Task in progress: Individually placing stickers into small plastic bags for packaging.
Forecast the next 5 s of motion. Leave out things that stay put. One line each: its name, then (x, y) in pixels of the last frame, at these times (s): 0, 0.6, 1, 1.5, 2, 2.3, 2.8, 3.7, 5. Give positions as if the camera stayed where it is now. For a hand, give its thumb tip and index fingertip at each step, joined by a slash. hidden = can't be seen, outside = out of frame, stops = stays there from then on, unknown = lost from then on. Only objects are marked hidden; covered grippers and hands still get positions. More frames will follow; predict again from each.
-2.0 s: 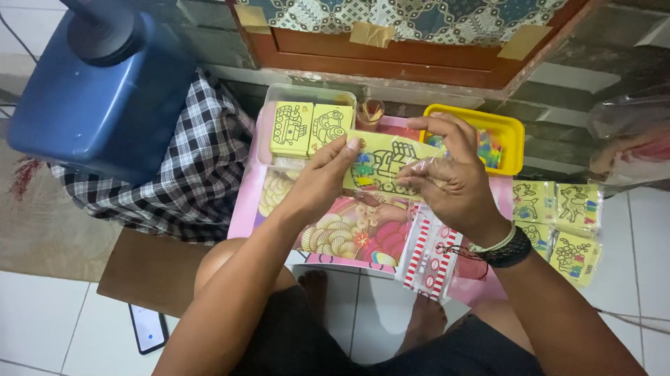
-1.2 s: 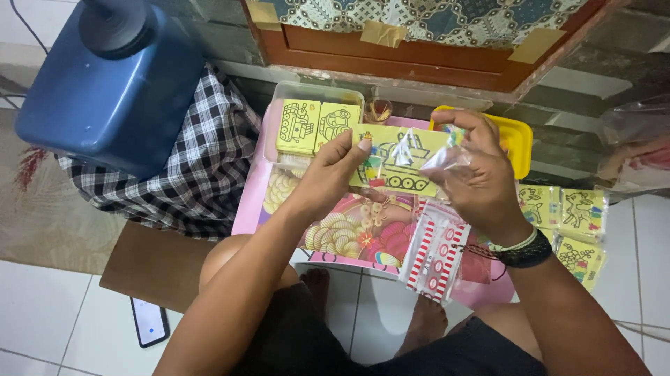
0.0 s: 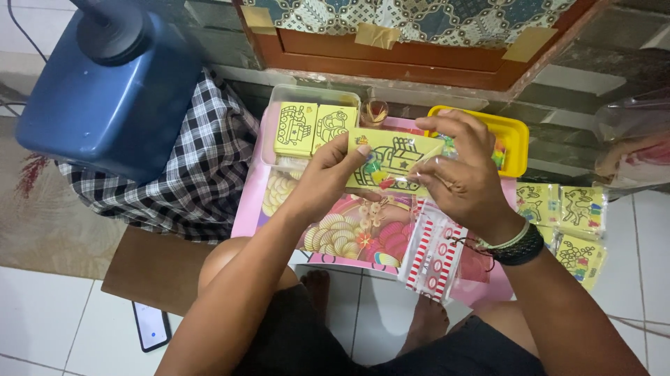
left hand: (365, 151)/(375, 149) (369, 154)/(381, 150) (368, 156)/(378, 149) (363, 151)/(371, 145) (362, 152)/(370, 146) (361, 152)/(369, 143) (365, 152)/(371, 145) (367, 155)/(375, 146) (378, 156)/(369, 148)
right hand: (413, 176)/(413, 177) (408, 183)/(403, 180) (409, 170)/(422, 178) (411, 164)/(420, 166) (418, 163)/(426, 165) (409, 170)/(421, 171) (418, 159)/(432, 160) (422, 158)/(428, 160) (417, 156)/(413, 157)

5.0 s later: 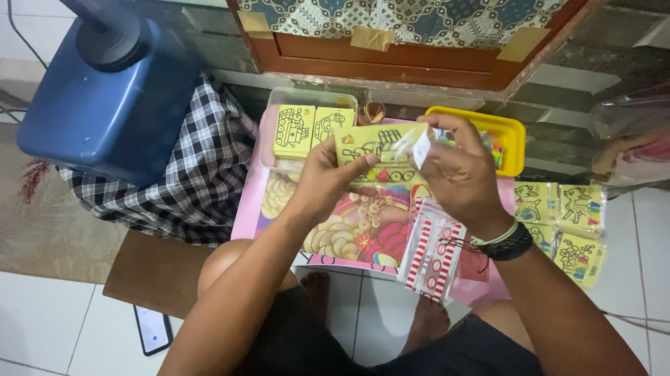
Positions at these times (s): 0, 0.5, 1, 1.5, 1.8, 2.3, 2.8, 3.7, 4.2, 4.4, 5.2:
yellow tank picture card in a clear bag with colored pieces: (382, 153) (364, 140) (365, 141) (366, 141) (372, 153) (366, 136) (394, 136) (384, 183) (384, 194) (384, 194) (392, 185)
left hand: (374, 157)/(366, 149) (353, 141)/(343, 140) (347, 134)/(340, 132) (351, 136)/(346, 131) (358, 152)/(350, 145) (347, 141)/(345, 141) (369, 154)/(361, 148) (377, 161)/(381, 151) (368, 158)/(376, 153) (361, 159)/(373, 149) (368, 164)/(373, 124)
right hand: (413, 157)/(409, 158) (421, 164)/(427, 130) (462, 131)/(460, 103) (450, 131)/(452, 127) (437, 139)/(438, 126) (502, 106)/(508, 104) (447, 126)/(450, 120) (416, 153)/(414, 147) (414, 159)/(410, 149) (419, 160)/(413, 146) (424, 149)/(418, 142)

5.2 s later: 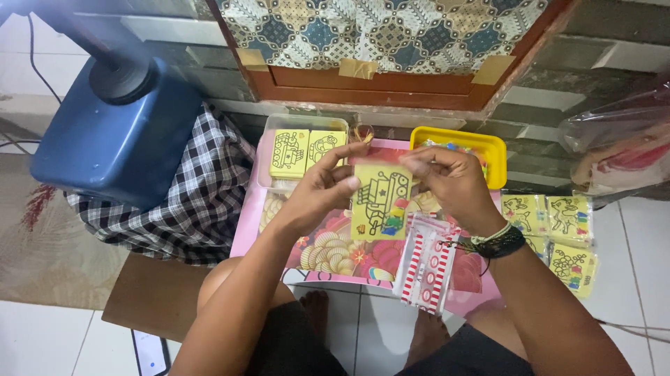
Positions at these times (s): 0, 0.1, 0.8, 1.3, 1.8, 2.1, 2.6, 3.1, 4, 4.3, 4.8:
yellow tank picture card in a clear bag with colored pieces: (381, 201) (385, 202) (370, 197) (374, 191) (381, 180) (399, 175) (581, 186) (548, 269) (561, 268) stops
left hand: (357, 181)/(361, 144) (367, 196)/(358, 137) (333, 164)/(336, 157) (353, 189)/(358, 171) (357, 166)/(355, 168) (377, 170)/(365, 169) (393, 176)/(394, 168) (365, 182)/(366, 179) (372, 202)/(373, 198) (370, 221)/(372, 211) (359, 209)/(363, 202)
right hand: (409, 166)/(402, 159) (413, 157)/(408, 158) (387, 185)/(383, 163) (402, 181)/(399, 168) (403, 173)/(402, 163) (412, 174)/(425, 168) (596, 191)/(601, 186) (562, 277)/(566, 276) (552, 216)/(550, 209) (428, 217)/(426, 213) (425, 237)/(426, 227)

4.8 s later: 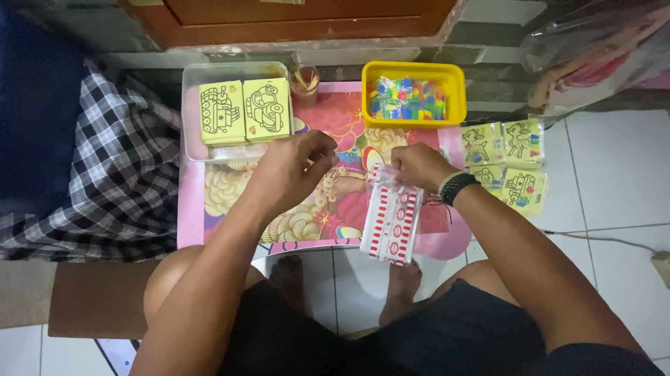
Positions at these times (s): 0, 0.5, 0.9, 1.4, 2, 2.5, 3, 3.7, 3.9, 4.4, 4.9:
small clear plastic bag: (396, 214) (399, 194) (373, 164) (362, 129) (353, 162) (343, 169) (343, 142) (366, 168) (362, 163) (363, 163) (361, 172)
left hand: (328, 162)/(331, 153) (340, 165)/(345, 154) (373, 183)/(375, 142) (316, 113)/(318, 104) (351, 137)/(347, 121) (338, 128)/(333, 99) (308, 119)/(312, 104) (348, 173)/(361, 162) (346, 169)/(351, 158) stops
right hand: (399, 182)/(399, 171) (408, 148)/(409, 150) (371, 147)/(371, 153) (417, 100)/(415, 102) (362, 148)/(360, 147) (359, 151)/(357, 152) (377, 130)/(379, 128) (376, 146)/(371, 136) (382, 141)/(376, 128) (383, 142)/(374, 115) (397, 124)/(385, 108)

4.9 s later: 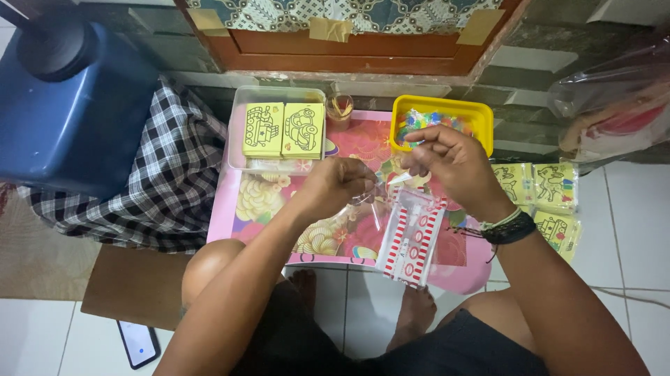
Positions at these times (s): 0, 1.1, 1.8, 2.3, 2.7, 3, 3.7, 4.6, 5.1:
small clear plastic bag: (381, 193) (393, 176) (386, 180) (375, 184) (321, 186) (291, 185) (243, 192) (322, 180) (379, 181)
yellow car picture card: (303, 129) (303, 129) (303, 129) (303, 129) (303, 129) (303, 129) (294, 123) (397, 119) (420, 145)
left hand: (369, 187)/(374, 182) (374, 164)/(381, 194) (380, 153)/(393, 166) (363, 196)/(383, 162) (306, 206)/(313, 185) (267, 203)/(278, 195) (227, 184)/(239, 188) (306, 181)/(306, 177) (362, 180)/(369, 168)
right hand: (417, 153)/(408, 137) (421, 180)/(403, 131) (403, 173)/(401, 172) (385, 167)/(379, 152) (330, 177)/(322, 159) (306, 165)/(298, 159) (304, 133)/(308, 134) (439, 126)/(446, 115) (457, 136)/(457, 127)

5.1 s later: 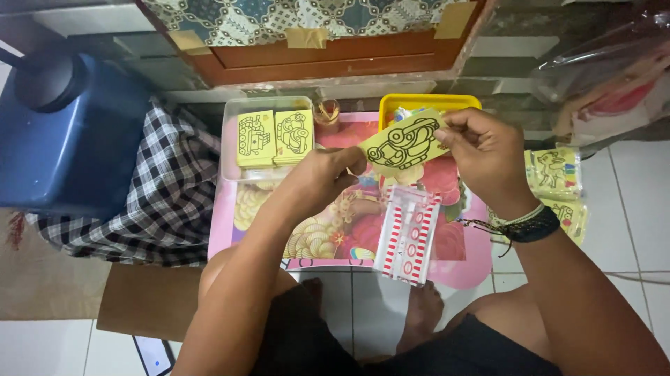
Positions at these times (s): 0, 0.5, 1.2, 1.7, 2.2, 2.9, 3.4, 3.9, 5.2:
small clear plastic bag: (368, 183) (349, 190) (335, 194) (334, 192) (328, 187) (338, 141) (327, 135) (315, 132) (334, 135)
yellow car picture card: (404, 144) (375, 160) (339, 173) (334, 185) (323, 200) (327, 146) (315, 137) (304, 136) (323, 138)
small packet of colored pieces: hidden hidden hidden hidden hidden hidden hidden (420, 124) (404, 124)
left hand: (352, 183)/(357, 170) (342, 180)/(344, 148) (333, 197)/(336, 176) (335, 195)/(337, 181) (330, 180)/(333, 160) (322, 162)/(310, 141) (297, 149)/(292, 135) (294, 147)/(287, 133) (308, 153)/(301, 138)
right hand: (441, 132)/(441, 123) (403, 144)/(399, 138) (365, 153)/(366, 145) (359, 165)/(356, 159) (355, 175)/(350, 170) (375, 138)/(375, 138) (384, 132)/(387, 131) (414, 134)/(424, 115) (412, 118)/(415, 106)

